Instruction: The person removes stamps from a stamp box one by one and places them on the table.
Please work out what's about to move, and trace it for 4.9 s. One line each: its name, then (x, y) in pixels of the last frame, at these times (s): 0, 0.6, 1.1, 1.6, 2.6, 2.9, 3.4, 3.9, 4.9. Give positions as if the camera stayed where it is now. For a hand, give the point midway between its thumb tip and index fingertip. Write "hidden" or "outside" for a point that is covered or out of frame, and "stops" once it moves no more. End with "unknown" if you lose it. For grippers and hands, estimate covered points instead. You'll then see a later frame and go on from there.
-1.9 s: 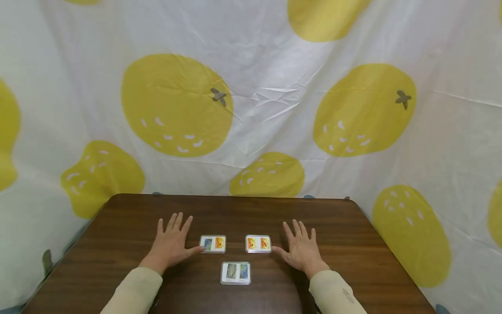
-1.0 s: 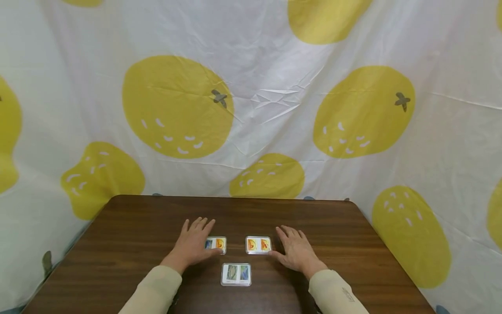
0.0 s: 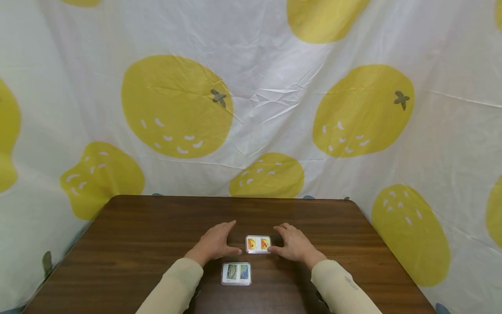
left hand: (242, 231) (251, 234) (253, 237) (254, 239) stops
right hand: (273, 233) (268, 235) (268, 236) (267, 237) stops

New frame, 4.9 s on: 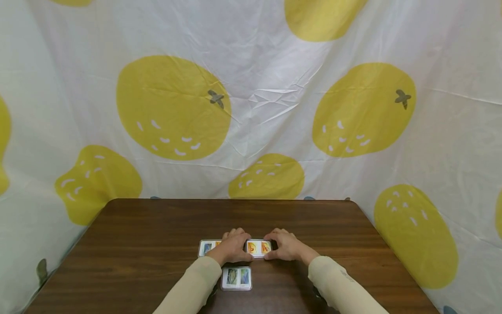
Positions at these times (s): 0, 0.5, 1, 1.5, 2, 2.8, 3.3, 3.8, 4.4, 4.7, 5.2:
clear plastic box lid: (259, 248) (259, 248) (259, 248) (259, 248) (260, 247) (266, 245) (273, 243) (282, 243) (297, 241) (301, 243) (307, 246)
right hand: (266, 243) (266, 243) (266, 244) (266, 244) (266, 242) (272, 240) (278, 239) (287, 238) (302, 237) (306, 239) (311, 241)

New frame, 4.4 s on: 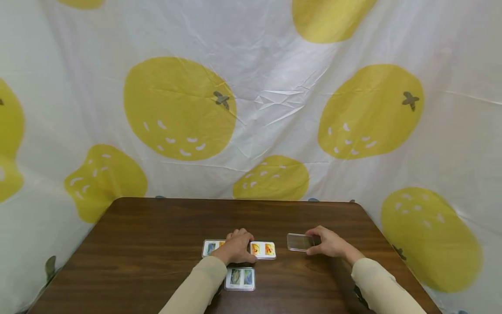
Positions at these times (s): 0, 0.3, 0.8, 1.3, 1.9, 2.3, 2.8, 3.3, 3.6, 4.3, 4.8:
clear plastic box lid: (301, 242) (305, 245) (311, 248) (312, 247) stops
right hand: (305, 239) (310, 241) (315, 243) (317, 243) (318, 241) (310, 234) (295, 230) (281, 228) (278, 231) (275, 238) (275, 240)

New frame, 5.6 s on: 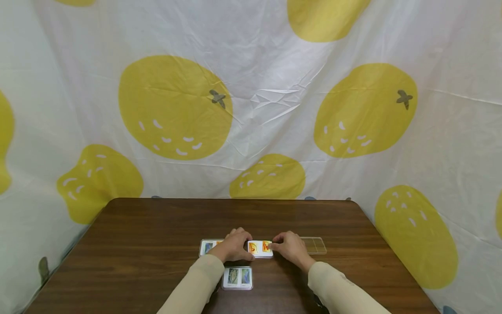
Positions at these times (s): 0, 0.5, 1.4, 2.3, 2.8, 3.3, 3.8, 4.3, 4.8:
orange and yellow stamp: (267, 247) (267, 247) (268, 245) (273, 255) (276, 261) (281, 254) (286, 250) stops
right hand: (273, 239) (271, 239) (273, 237) (280, 246) (281, 252) (286, 246) (290, 241) stops

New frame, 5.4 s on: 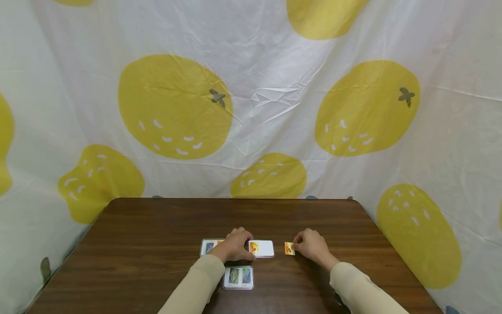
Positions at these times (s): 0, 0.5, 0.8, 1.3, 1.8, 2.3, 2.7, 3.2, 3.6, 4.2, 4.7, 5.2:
right hand: (294, 241) (294, 241) (293, 240) (292, 238) (288, 235) (278, 231) (269, 227) (262, 228) (261, 234) (261, 237) stops

